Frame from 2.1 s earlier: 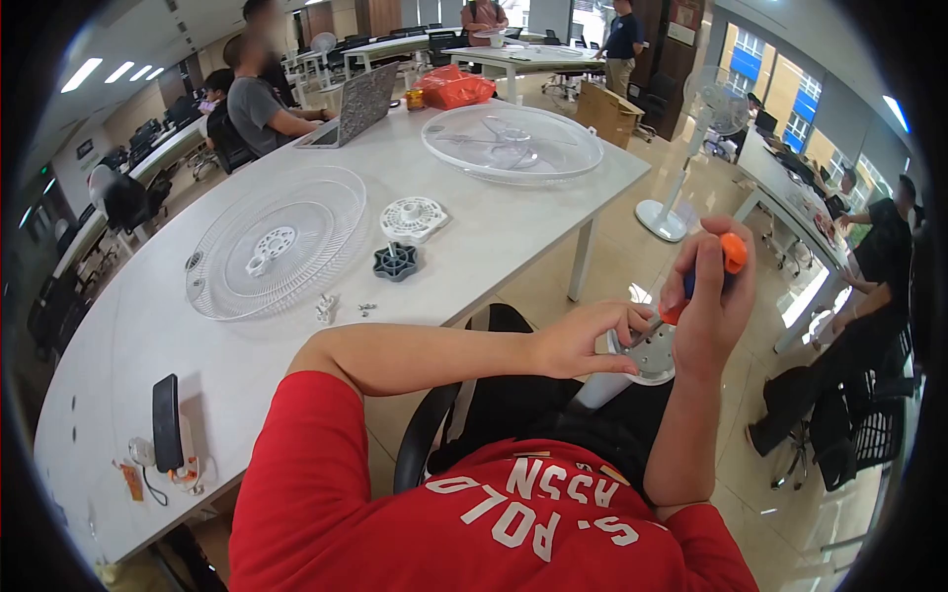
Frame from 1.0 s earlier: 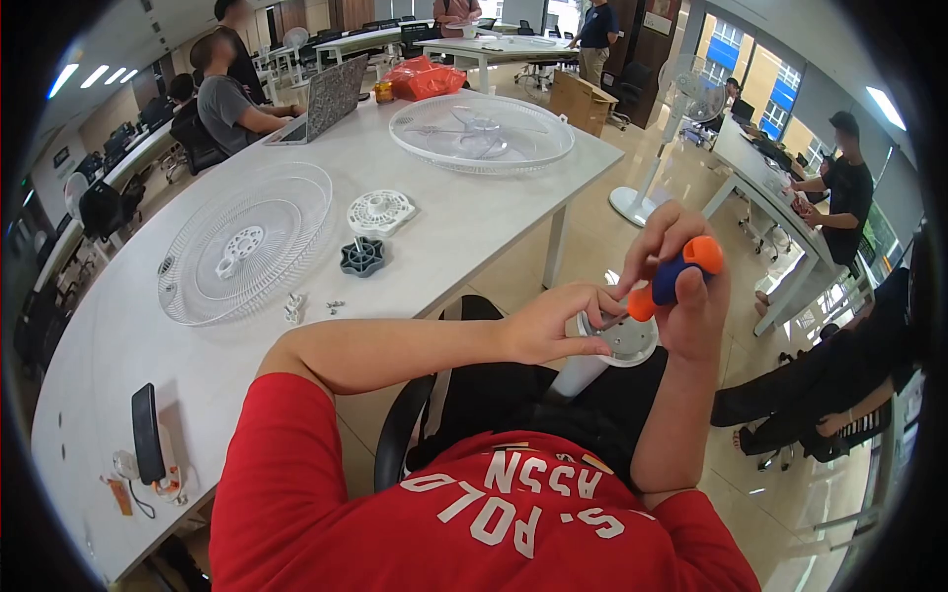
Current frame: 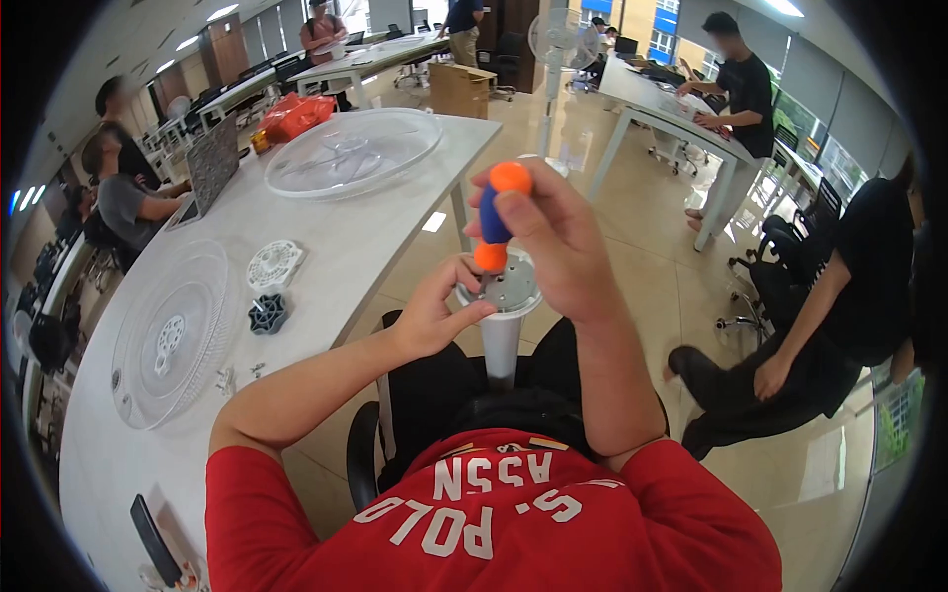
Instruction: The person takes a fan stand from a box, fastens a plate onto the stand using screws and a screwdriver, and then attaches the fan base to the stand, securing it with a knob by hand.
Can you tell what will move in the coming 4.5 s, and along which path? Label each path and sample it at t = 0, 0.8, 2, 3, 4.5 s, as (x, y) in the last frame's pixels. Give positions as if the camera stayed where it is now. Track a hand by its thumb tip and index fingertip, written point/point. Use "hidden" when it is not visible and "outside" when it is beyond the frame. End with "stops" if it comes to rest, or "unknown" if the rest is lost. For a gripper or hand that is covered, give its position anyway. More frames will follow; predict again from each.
orange and blue screwdriver: (495, 231) (505, 206) (557, 216) (595, 214) (535, 279)
white fan stand: (501, 334) (521, 361) (514, 346) (520, 346) (499, 334)
round metal plate: (507, 287) (497, 331) (514, 306) (522, 301) (481, 296)
left hand: (490, 311)/(474, 292) (503, 349)/(495, 318) (500, 329)/(505, 306) (505, 321)/(517, 299) (476, 291)/(498, 281)
right hand: (504, 192)/(486, 189) (450, 198)/(477, 183) (533, 177)/(537, 177) (595, 153)/(591, 163) (498, 299)/(488, 259)

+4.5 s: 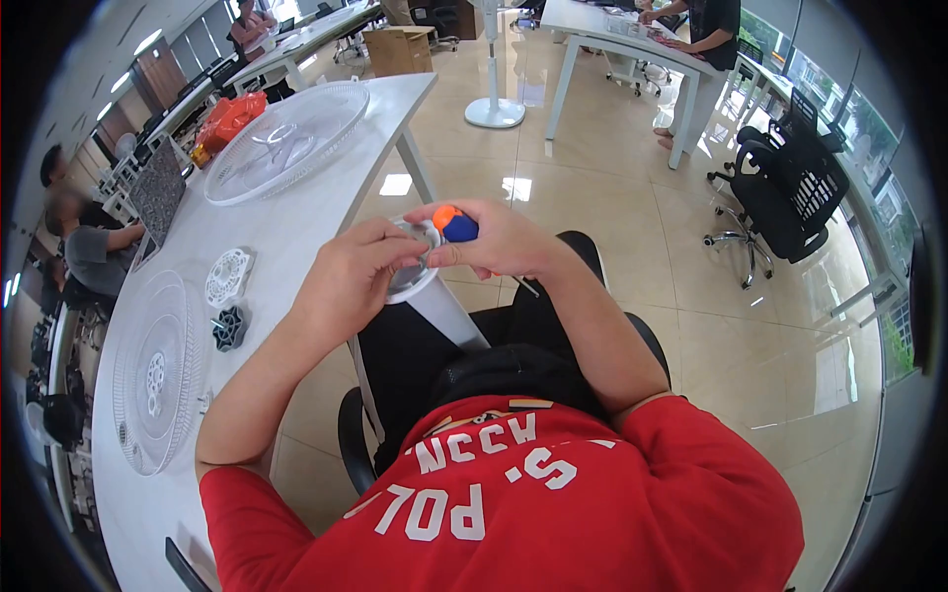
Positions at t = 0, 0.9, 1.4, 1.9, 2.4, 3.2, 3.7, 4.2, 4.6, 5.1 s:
orange and blue screwdriver: (468, 234) (480, 200) (460, 172) (487, 149) (470, 140) (384, 168) (401, 175) (381, 193) (375, 173) (368, 181)
white fan stand: (437, 303) (454, 304) (470, 318) (483, 328) (480, 325) (480, 329) (480, 331) (482, 333) (477, 331) (472, 331)
round metal plate: (407, 266) (419, 252) (424, 282) (443, 288) (435, 290) (423, 296) hidden hidden hidden hidden
left hand: (402, 262)/(422, 246) (426, 261)/(424, 238) (435, 285)/(421, 220) (449, 298)/(432, 225) (447, 300)/(431, 223) (454, 301)/(438, 234) (450, 294)/(447, 255) (449, 295)/(450, 270) (442, 289)/(445, 272) (436, 290)/(441, 274)
right hand: (427, 265)/(415, 222) (444, 222)/(435, 183) (414, 117)/(390, 132) (446, 95)/(425, 109) (414, 104)/(400, 117) (362, 141)/(362, 132) (334, 198)/(359, 121) (320, 222)/(356, 130) (348, 189)/(347, 127) (342, 200)/(338, 125)

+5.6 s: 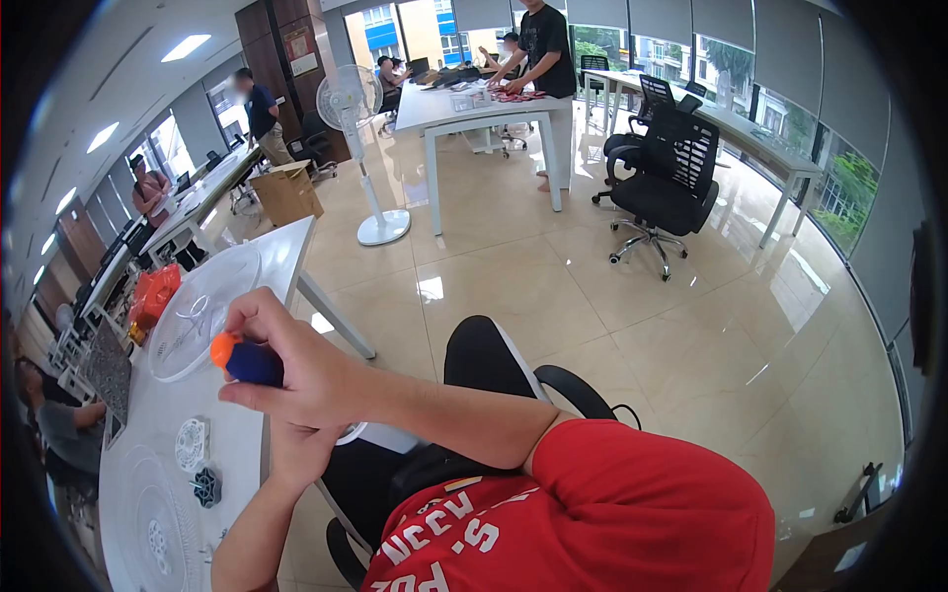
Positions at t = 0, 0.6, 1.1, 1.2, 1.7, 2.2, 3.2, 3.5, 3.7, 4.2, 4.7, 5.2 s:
orange and blue screwdriver: (258, 366) (260, 366) (262, 356) (261, 357) (256, 365) (243, 362) (254, 356) (267, 346) (259, 358) (255, 340) (257, 352) (262, 344)
right hand: (232, 389)/(227, 335) (233, 402)/(224, 333) (234, 372)/(222, 328) (232, 377)/(221, 326) (234, 384)/(214, 341) (228, 384)/(218, 343) (240, 378)/(232, 328) (235, 363)/(230, 312) (245, 374)/(241, 322) (234, 374)/(232, 328) (227, 381)/(237, 322) (233, 365)/(241, 314)

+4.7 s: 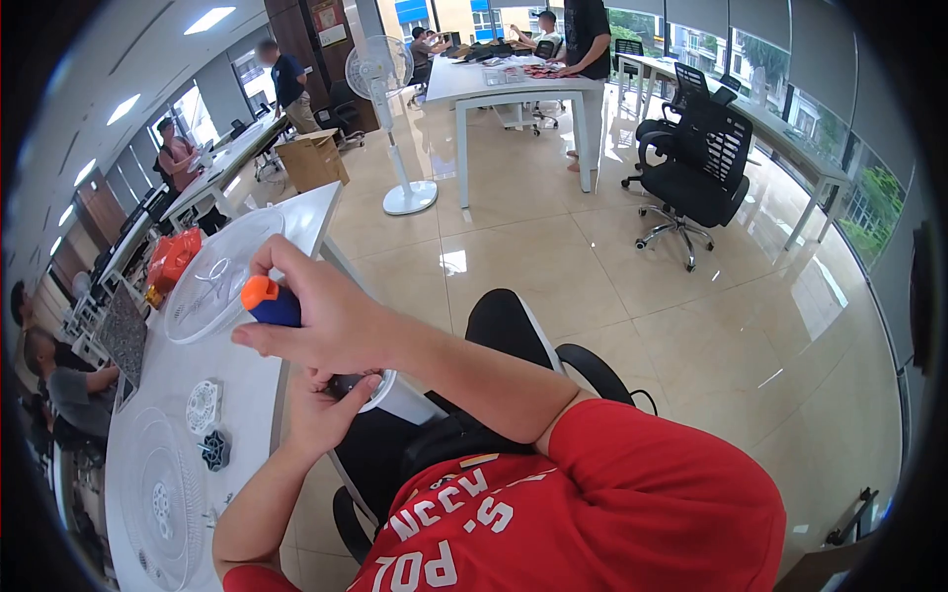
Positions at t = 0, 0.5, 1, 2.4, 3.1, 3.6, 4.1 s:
orange and blue screwdriver: (277, 309) (283, 301) (280, 297) (256, 293) (253, 319) (239, 361) (197, 343)
white fan stand: (406, 401) (401, 400) (399, 395) (392, 397) (377, 398) (354, 422) (319, 474)
round metal plate: (351, 385) (344, 381) (355, 374) (349, 371) (364, 361) (354, 375) (303, 461)
left hand: (374, 384)/(372, 367) (365, 377)/(363, 358) (369, 380)/(365, 367) (363, 371)/(357, 358) (364, 378)/(339, 343) (353, 406)/(306, 355) (305, 459)/(227, 440)
right hand: (243, 338)/(257, 278) (250, 322)/(262, 269) (249, 334)/(252, 315) (228, 318)/(240, 291) (225, 358)/(232, 333) (223, 382)/(206, 370) (200, 352)/(190, 327)

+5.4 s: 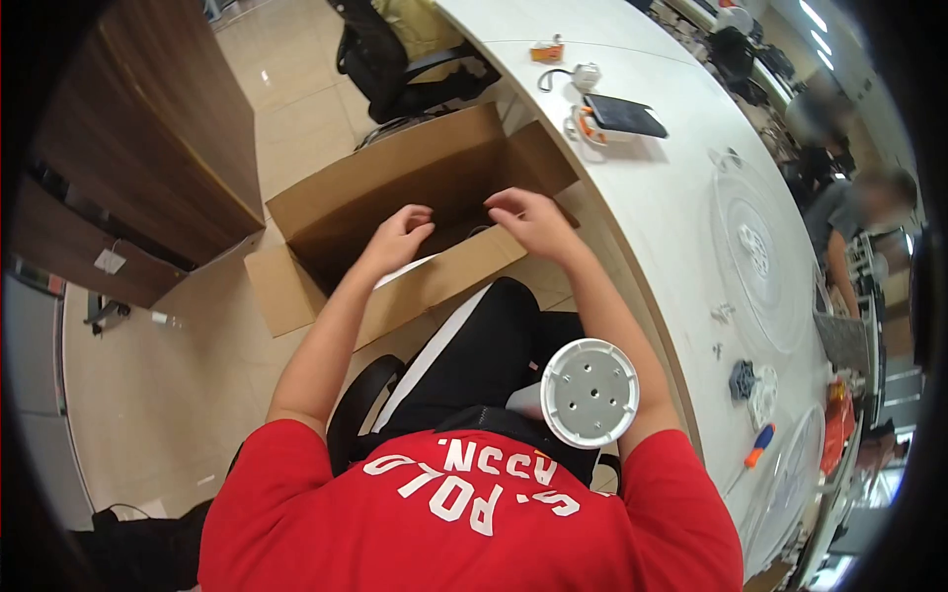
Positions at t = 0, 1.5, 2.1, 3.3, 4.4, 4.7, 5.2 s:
black and white fan base: (407, 268) (473, 127) (591, 511) (647, 574) outside (640, 586) outside
gray star knob: (742, 379) (742, 379) (742, 379) (742, 379) (742, 379) (742, 379) (755, 395)
left hand: (428, 236)/(427, 220) (336, 192)/(356, 156) (456, 540)/(464, 528) (599, 510)/(628, 505) (638, 497)/(656, 507) (715, 435)/(718, 435) (772, 399)/(774, 400)
right hand: (495, 216)/(492, 206) (578, 85)/(499, 98) (728, 461)/(711, 406) (648, 584)/(654, 552) outside/(649, 583) outside/(658, 586) outside/(666, 583)

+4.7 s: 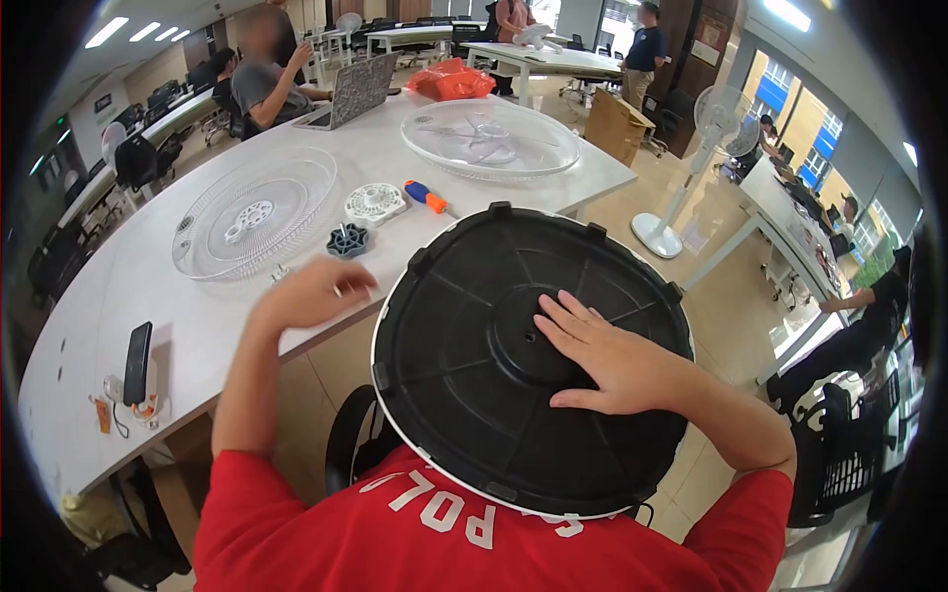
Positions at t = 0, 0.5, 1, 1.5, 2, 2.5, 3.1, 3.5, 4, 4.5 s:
black and white fan base: (530, 360) (539, 352) (573, 361) (572, 367) (567, 377) (543, 373) stops
gray star knob: (348, 240) (356, 228) (546, 287) (562, 304) (543, 306) (565, 335) (558, 327) stops
left hand: (365, 298)/(371, 289) (349, 215)/(352, 210) (541, 271)/(544, 266) (526, 378)/(574, 314) (518, 385)/(574, 296) (506, 389)/(549, 288) (510, 387)/(552, 288) (509, 386)/(550, 286) (510, 389)/(550, 276) (510, 388)/(552, 272)
right hand: (555, 404)/(544, 320) (556, 389)/(543, 307) (553, 324)/(581, 251) (568, 335)/(584, 277) (547, 342)/(545, 288) (560, 363)/(550, 303) (563, 357)/(576, 310) (561, 351)/(583, 356) (555, 350)/(580, 337) (534, 371)/(555, 342)

